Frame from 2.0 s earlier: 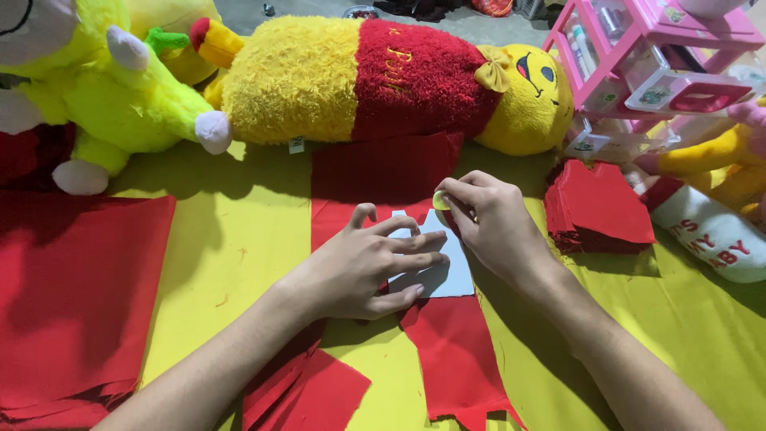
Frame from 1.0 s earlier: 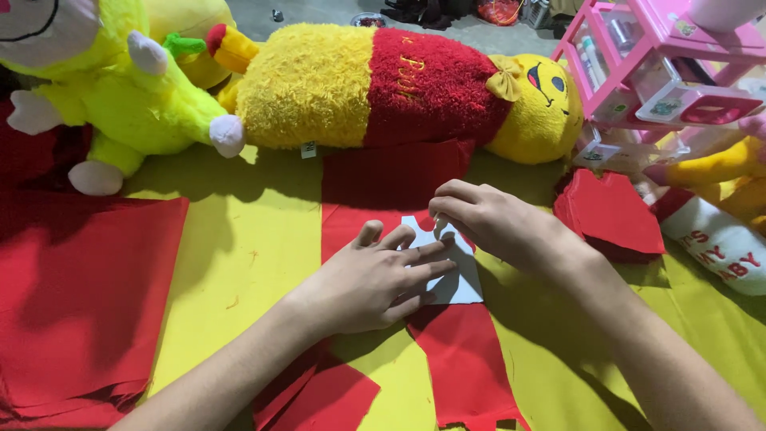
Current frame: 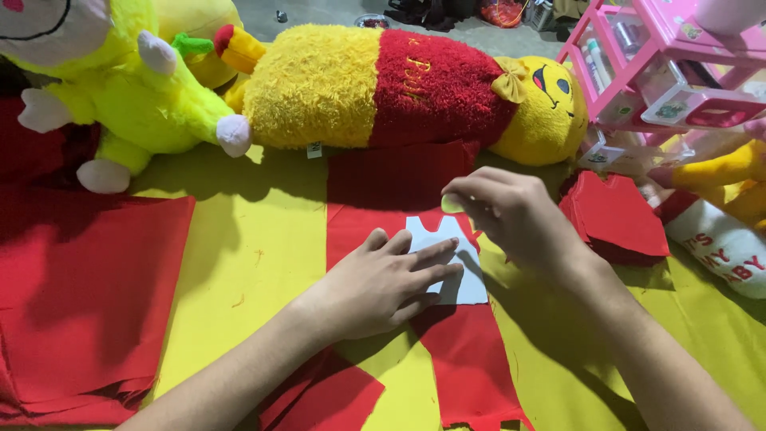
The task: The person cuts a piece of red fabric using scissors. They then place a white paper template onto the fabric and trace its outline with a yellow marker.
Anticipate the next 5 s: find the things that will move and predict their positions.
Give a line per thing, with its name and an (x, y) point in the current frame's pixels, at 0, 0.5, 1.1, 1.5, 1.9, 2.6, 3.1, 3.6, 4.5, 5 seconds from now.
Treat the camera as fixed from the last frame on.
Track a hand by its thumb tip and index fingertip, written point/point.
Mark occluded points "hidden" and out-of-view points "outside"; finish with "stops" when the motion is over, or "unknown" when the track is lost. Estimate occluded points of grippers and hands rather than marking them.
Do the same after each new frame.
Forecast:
yellow tailor's chalk: (452, 204) (443, 227) (429, 223) (427, 216) (417, 207) (415, 200) (424, 221) (406, 216) (398, 238) (405, 217)
left hand: (436, 300)/(449, 273) (440, 300)/(443, 277) (440, 298)/(436, 280) (437, 300)/(445, 273) (440, 300)/(439, 278) (442, 302)/(442, 277) (434, 301)/(443, 265) (436, 319)/(436, 271) (436, 323)/(431, 298) (435, 316)/(442, 266)
right hand: (455, 197)/(444, 190) (445, 225)/(435, 219) (429, 220)/(422, 216) (423, 209)/(424, 206) (415, 195)/(408, 188) (413, 194)/(410, 184) (422, 218)/(430, 208) (412, 215)/(406, 213) (393, 247)/(402, 248) (408, 216)/(405, 213)

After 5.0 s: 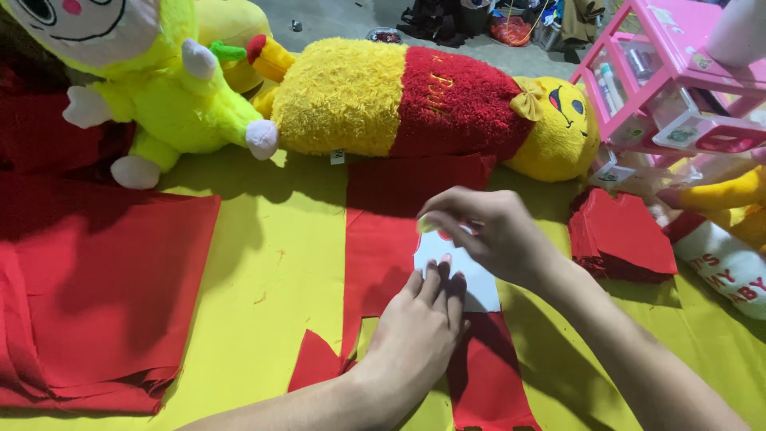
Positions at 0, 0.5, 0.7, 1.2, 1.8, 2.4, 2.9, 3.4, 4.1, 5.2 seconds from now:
yellow tailor's chalk: (426, 224) (476, 254) (473, 258) (468, 262) (466, 266) (426, 251) hidden hidden hidden hidden
left hand: (447, 321)/(456, 274) (459, 313)/(455, 274) (426, 282)/(443, 250) (429, 308)/(430, 250) (431, 304)/(434, 245) (426, 304)/(424, 248) (424, 301)/(419, 246) (423, 301)/(418, 244) (420, 296)/(424, 244) (424, 259)/(427, 243)
right hand: (429, 223)/(425, 220) (483, 246)/(487, 242) (480, 250)/(481, 243) (474, 261)/(476, 251) (469, 262)/(471, 255) (434, 243)/(426, 231) (423, 234)/(430, 248) (417, 237)/(431, 255) (419, 258)/(437, 271) (421, 271)/(440, 285)

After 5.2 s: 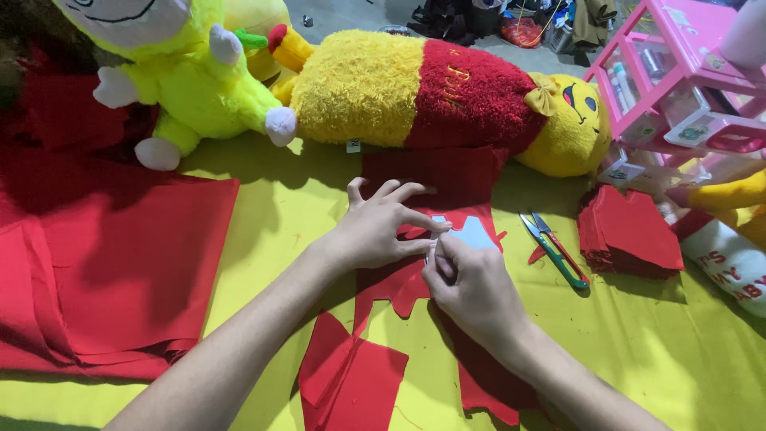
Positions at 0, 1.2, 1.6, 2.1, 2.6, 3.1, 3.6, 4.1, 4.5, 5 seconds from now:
white paper template: (463, 257) (445, 227) (490, 188) (638, 184) (475, 221) (461, 256) (470, 261) (463, 259) stops
yellow tailor's chalk: hidden hidden hidden (710, 239) (554, 238) hidden hidden hidden hidden hidden
left hand: (435, 248)/(437, 233) (426, 235)/(423, 189) (423, 199)/(425, 173) (449, 235)/(453, 225) (448, 234)/(444, 173) (447, 266)/(449, 245) (443, 281)/(452, 217) (440, 288)/(448, 226) (442, 288)/(447, 239) (443, 286)/(441, 242)
right hand: (432, 259)/(450, 273) (536, 211)/(512, 228) (538, 213)/(531, 213) (677, 206)/(671, 218) (518, 226)/(514, 235) (482, 280)/(480, 254) (479, 296)/(470, 266) (475, 294)/(464, 261) stops

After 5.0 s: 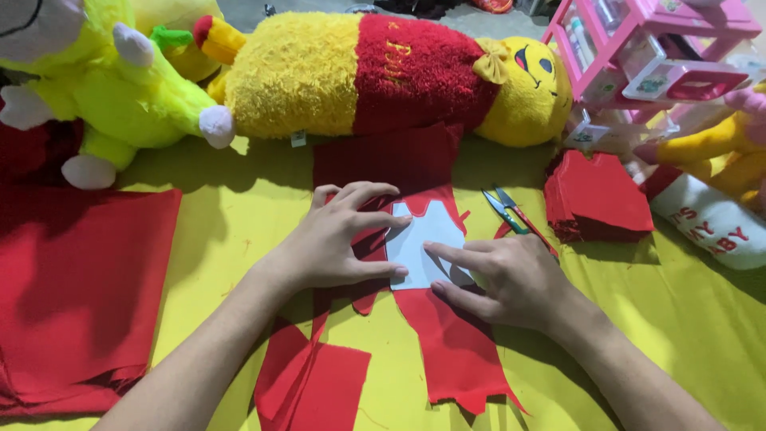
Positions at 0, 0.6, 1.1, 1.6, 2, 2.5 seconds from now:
yellow tailor's chalk: hidden hidden hidden (471, 274) (464, 275) (380, 287)
right hand: (436, 285)/(430, 251) (437, 281)/(428, 249) (476, 260)/(442, 217) (471, 288)/(469, 279) (465, 292)/(460, 280) (384, 288)/(381, 285)

